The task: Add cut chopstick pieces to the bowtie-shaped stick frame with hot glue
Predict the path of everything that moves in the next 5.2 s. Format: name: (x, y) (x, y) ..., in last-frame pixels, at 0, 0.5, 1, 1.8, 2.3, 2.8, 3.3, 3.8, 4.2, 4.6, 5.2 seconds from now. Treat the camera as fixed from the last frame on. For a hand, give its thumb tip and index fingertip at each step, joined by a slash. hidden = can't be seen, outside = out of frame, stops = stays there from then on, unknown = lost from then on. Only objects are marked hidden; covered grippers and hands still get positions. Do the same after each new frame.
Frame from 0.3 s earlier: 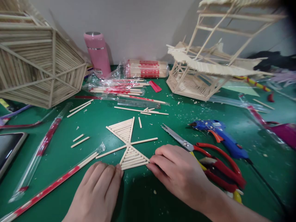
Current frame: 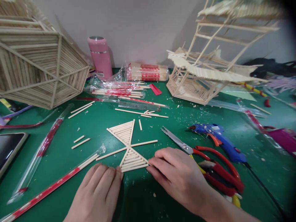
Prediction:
left hand: (116, 187)/(123, 172) (119, 186)/(123, 173) (118, 177)/(123, 172) (118, 178)/(122, 174) (118, 178)/(122, 173) (119, 177)/(122, 173) (118, 177)/(122, 175) (117, 176)/(120, 176) (118, 177)/(122, 174) (116, 179)/(121, 173) (115, 179)/(119, 174)

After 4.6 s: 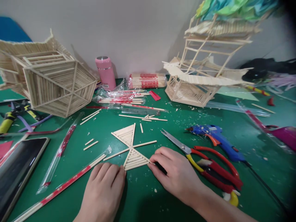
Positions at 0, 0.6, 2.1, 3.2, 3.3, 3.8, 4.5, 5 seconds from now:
short cut chopstick piece: (137, 166) (137, 166) (144, 166) (141, 165) (137, 166) (138, 165) (136, 163) (137, 162)
left hand: (121, 175)/(125, 171) (120, 175)/(124, 172) (144, 174)/(143, 168) (135, 170)/(136, 158) (129, 168)/(128, 157) (120, 175)/(126, 163) (116, 174)/(125, 164) (116, 177)/(126, 164)
right hand: (151, 161)/(151, 165) (153, 163)/(151, 166) (150, 166)/(149, 167) (152, 164)/(149, 168) (152, 163)/(150, 168) (151, 165)/(148, 161) (143, 153)/(148, 167) (146, 154)/(148, 161)

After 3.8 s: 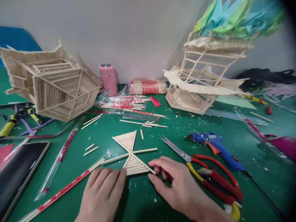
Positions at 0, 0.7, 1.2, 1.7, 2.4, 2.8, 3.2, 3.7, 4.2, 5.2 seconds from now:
left hand: (120, 182)/(126, 171) (116, 182)/(125, 171) (116, 185)/(126, 172) (115, 190)/(124, 171) (123, 174)/(122, 166) (125, 177)/(125, 176) (121, 178)/(126, 175) stops
right hand: (151, 173)/(148, 168) (144, 161)/(148, 175) (147, 161)/(148, 169) (151, 170)/(146, 165) (152, 168)/(148, 165) (153, 168)/(149, 165) stops

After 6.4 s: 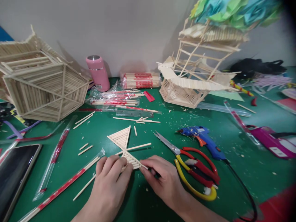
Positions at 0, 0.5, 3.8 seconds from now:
left hand: (127, 169)/(134, 167) (123, 166)/(129, 163) (60, 206)/(84, 187)
right hand: (142, 168)/(139, 165) (143, 167)/(139, 165) (159, 168)/(152, 164)

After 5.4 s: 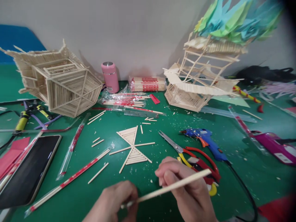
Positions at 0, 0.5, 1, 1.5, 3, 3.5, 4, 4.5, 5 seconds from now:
long bare wooden chopstick: (166, 189) (85, 195) (107, 194) (110, 178) (114, 166) stops
left hand: (131, 193)/(133, 200) (123, 187)/(138, 173) unknown
right hand: (166, 171)/(157, 175) (142, 195)/(137, 189) (148, 181)/(144, 184) (152, 167)/(146, 160) (154, 161)/(149, 159) (154, 161)/(149, 159) (153, 161)/(149, 159) (153, 163)/(144, 157) (152, 164)/(143, 158)

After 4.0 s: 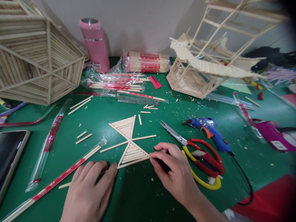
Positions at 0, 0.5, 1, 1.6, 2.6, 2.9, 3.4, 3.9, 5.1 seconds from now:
left hand: (109, 175)/(117, 166) (111, 175)/(119, 166) (110, 175)/(123, 163) (111, 176)/(121, 164) (110, 174)/(119, 164) (111, 172)/(119, 164) (111, 173)/(120, 164) (112, 173)/(119, 164) (114, 169)/(121, 164)
right hand: (155, 158)/(150, 156) (155, 161)/(145, 155) (154, 161)/(143, 156) (157, 161)/(149, 150) (155, 159)/(151, 158) stops

